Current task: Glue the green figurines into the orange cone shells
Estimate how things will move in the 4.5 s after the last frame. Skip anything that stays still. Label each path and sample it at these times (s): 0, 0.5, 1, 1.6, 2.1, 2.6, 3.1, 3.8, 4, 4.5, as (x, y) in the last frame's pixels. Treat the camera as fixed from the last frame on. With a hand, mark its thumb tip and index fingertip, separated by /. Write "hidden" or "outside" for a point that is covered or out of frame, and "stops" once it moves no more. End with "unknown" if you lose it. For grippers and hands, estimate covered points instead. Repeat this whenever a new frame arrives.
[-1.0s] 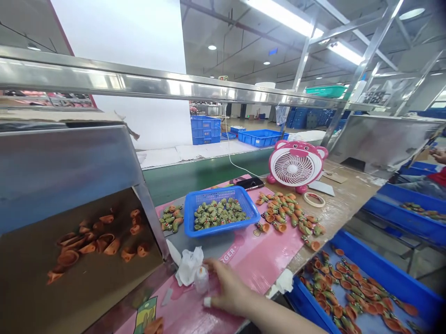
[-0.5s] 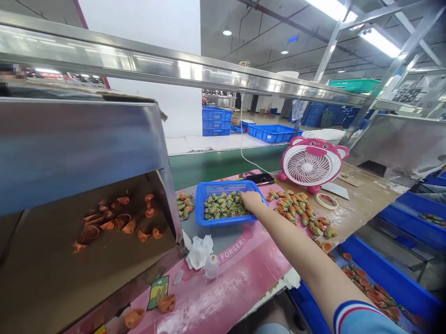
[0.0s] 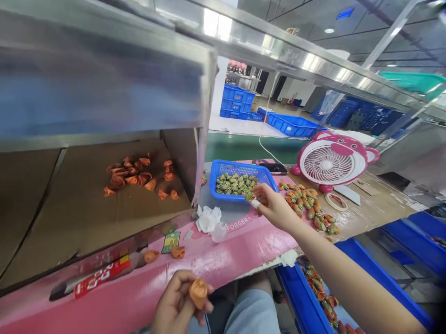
green figurine: (250, 197) (237, 293) (235, 302) (235, 305) (234, 304) (232, 312) (232, 312) (232, 308) (230, 302) (231, 289)
orange cone shell: hidden (223, 297) (224, 303) (224, 307) (220, 309) (223, 315) (222, 317) (221, 311) (219, 305) (217, 295)
right hand: (253, 200)/(249, 191) (250, 301)/(238, 289) (247, 310)/(235, 299) (250, 309)/(236, 305) (247, 311)/(236, 303) (242, 321)/(233, 313) (244, 320)/(235, 313) (241, 317)/(234, 307) (238, 310)/(232, 300) (236, 297)/(236, 287)

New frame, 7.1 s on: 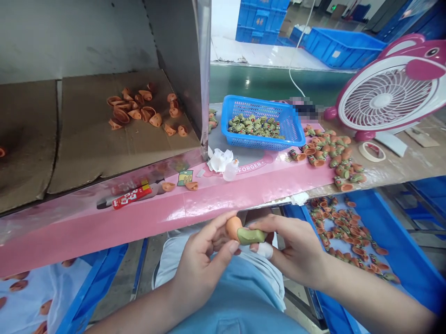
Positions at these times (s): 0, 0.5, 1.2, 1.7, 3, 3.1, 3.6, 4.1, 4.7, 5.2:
green figurine: (251, 237) (247, 230) (248, 224) (261, 207) (252, 222) (251, 223) (251, 230) (255, 240) (242, 265) (238, 284)
orange cone shell: (234, 227) (233, 223) (234, 220) (252, 202) (237, 223) (236, 224) (236, 230) (240, 238) (232, 263) (230, 282)
pair of orange cone shells: (180, 186) (180, 186) (180, 186) (191, 183) hidden hidden hidden hidden hidden hidden
left hand: (237, 242)/(236, 214) (237, 232)/(236, 212) (219, 231)/(224, 209) (202, 190)/(196, 181) (236, 215)/(236, 234) (233, 213)/(239, 234) (233, 216)/(236, 240) (240, 224)/(241, 251) (234, 251)/(233, 275) (233, 264)/(229, 287)
right hand: (254, 248)/(251, 236) (251, 238)/(250, 231) (264, 226)/(250, 217) (274, 215)/(261, 204) (258, 233)/(251, 215) (261, 233)/(251, 220) (252, 245)/(250, 226) (252, 252)/(262, 251) (240, 274)/(246, 275) (235, 291)/(239, 290)

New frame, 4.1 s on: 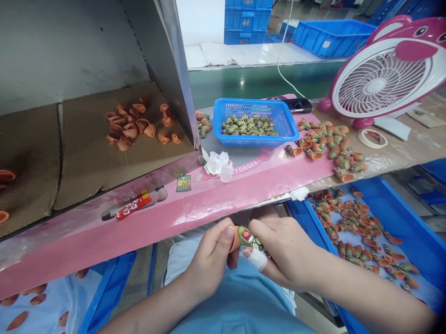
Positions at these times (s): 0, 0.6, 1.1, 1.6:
green figurine: (249, 239) (243, 265) (242, 284) (243, 287)
orange cone shell: (235, 238) (233, 264) (234, 283) (233, 286)
left hand: (234, 225)/(237, 251) (233, 251)/(234, 276) (235, 265)/(233, 288) (236, 268)/(232, 292)
right hand: (245, 251)/(257, 249) (240, 274)/(247, 275) (240, 291)/(244, 290) (238, 298)/(243, 294)

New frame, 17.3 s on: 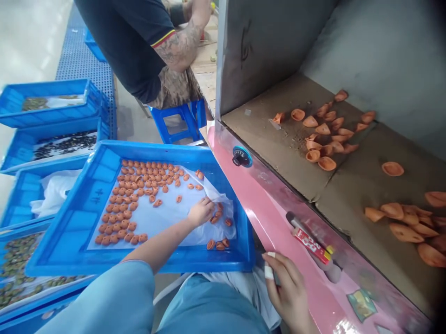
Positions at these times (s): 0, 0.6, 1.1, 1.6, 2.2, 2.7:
small handful of orange cone shells: (215, 213) (216, 214) (215, 214) (214, 221) (216, 218) (207, 207)
left hand: (214, 210)/(215, 204) (221, 220)/(224, 212) (221, 215)/(222, 209) (223, 226)/(225, 219) (224, 222)/(225, 214) (221, 206)/(219, 207)

